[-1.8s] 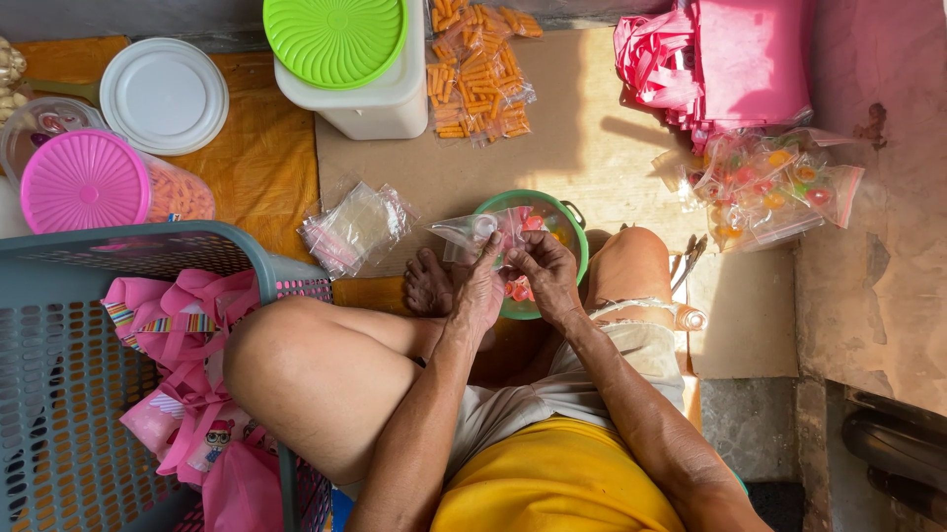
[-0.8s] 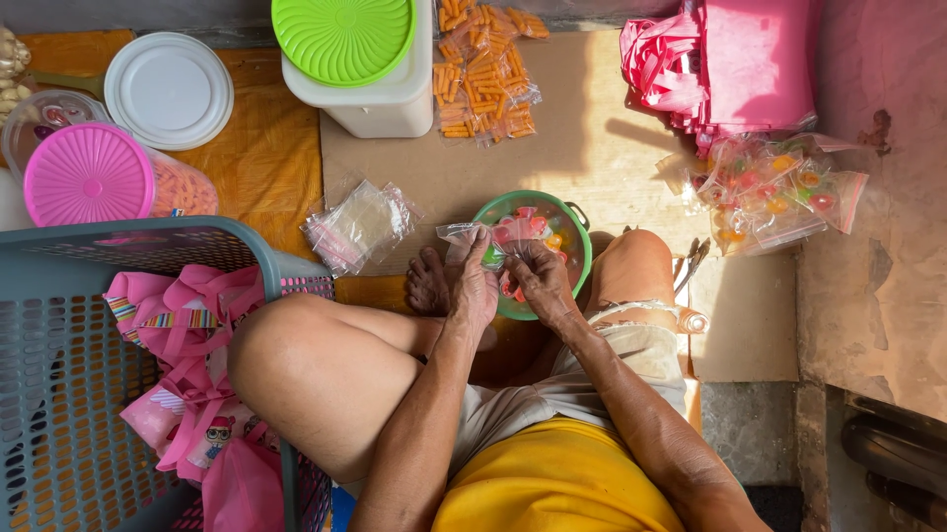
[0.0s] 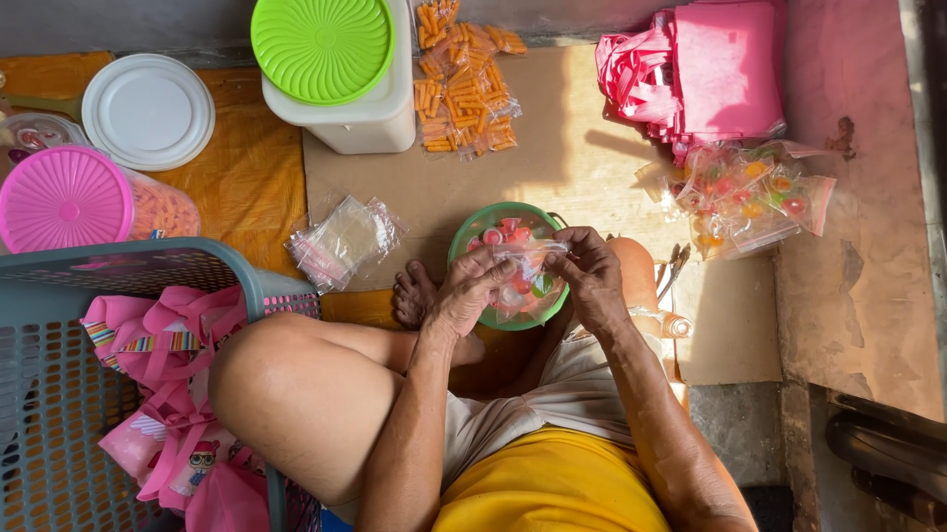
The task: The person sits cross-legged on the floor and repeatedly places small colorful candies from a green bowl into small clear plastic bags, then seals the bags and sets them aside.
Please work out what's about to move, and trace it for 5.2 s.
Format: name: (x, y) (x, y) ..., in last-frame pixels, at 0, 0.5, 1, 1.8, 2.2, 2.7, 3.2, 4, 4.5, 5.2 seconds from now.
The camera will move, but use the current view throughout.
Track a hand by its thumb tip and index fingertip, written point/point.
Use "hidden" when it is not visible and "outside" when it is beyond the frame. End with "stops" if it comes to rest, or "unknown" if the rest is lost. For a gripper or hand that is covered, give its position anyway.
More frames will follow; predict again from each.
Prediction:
small clear plastic bag: (525, 273) (525, 274) (522, 273) (520, 286) (519, 283) (513, 296) (513, 297) (526, 292) (700, 232) (781, 151)
green jelly candy: (542, 284) (535, 284) (538, 288) (521, 297) hidden hidden hidden (538, 306) (692, 238) (774, 148)
left hand: (517, 255)/(520, 249) (513, 253)/(513, 266) (517, 260)/(516, 271) (533, 273)/(516, 258) (506, 266)/(489, 256) (526, 281)/(511, 272) (528, 277)/(510, 270) (531, 263)/(514, 263) (566, 293)/(548, 243) (359, 244)/(351, 236)
right hand: (545, 256)/(555, 236) (562, 254)/(577, 241) (550, 261)/(569, 246) (540, 274)/(561, 262) (557, 268)/(575, 263) (537, 288)/(545, 269) (552, 295)/(562, 286) (586, 298)/(589, 260) (723, 227)/(695, 226) (599, 270)/(609, 252)

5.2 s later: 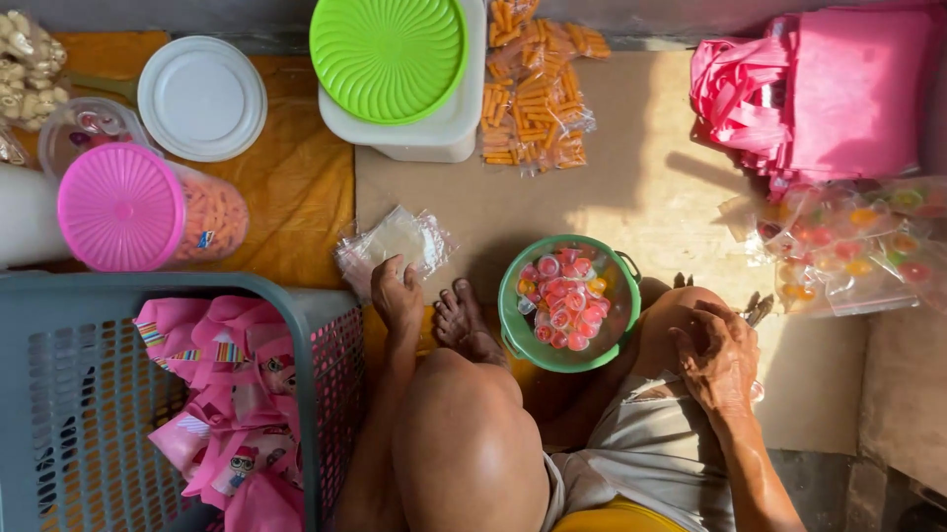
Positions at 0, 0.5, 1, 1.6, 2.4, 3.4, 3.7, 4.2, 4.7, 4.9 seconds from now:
small clear plastic bag: hidden (410, 239) (409, 238) (407, 241) (468, 352) (549, 371) (575, 369) (573, 371) (545, 364) (516, 347)
left hand: (410, 267)/(403, 257) (414, 242)/(407, 223) (428, 248)/(416, 240) (424, 255)/(415, 250) (491, 319)/(498, 313) (568, 359)/(564, 365) (577, 384)/(501, 358) (565, 371)/(566, 362) (544, 345)/(546, 332) (506, 333)/(508, 319)
right hand: (676, 332)/(690, 311) (668, 328)/(690, 309) (669, 330)/(692, 309) (668, 329)/(694, 307) (523, 336)/(521, 297) (573, 376)/(586, 374) (580, 363)/(593, 365) (587, 370)/(592, 360) (578, 359)/(565, 343) (582, 329)/(575, 311)

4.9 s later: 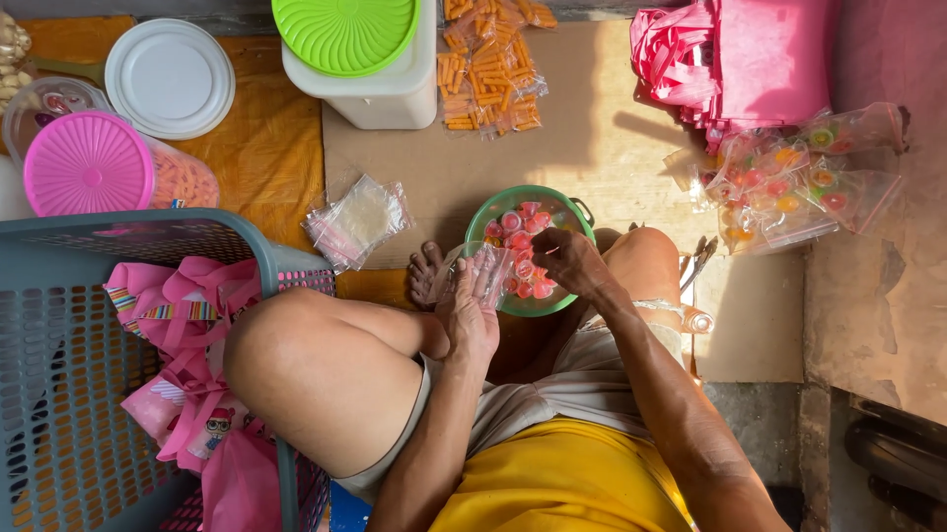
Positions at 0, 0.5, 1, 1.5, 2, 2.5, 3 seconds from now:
orange jelly candy: hidden hidden (553, 250) (553, 274) (530, 280) (525, 276) (524, 290)
left hand: (465, 260)/(469, 254) (479, 262)/(480, 262) (465, 259)/(475, 259) (470, 261)/(480, 263) (476, 260)/(484, 265) (502, 256)/(502, 255) (499, 257)/(495, 256)
right hand: (537, 259)/(531, 244) (554, 243)/(558, 238) (556, 256)/(553, 248) (523, 285)/(536, 264) (505, 289)/(516, 272) (507, 287)/(517, 266) (540, 280)/(537, 268)

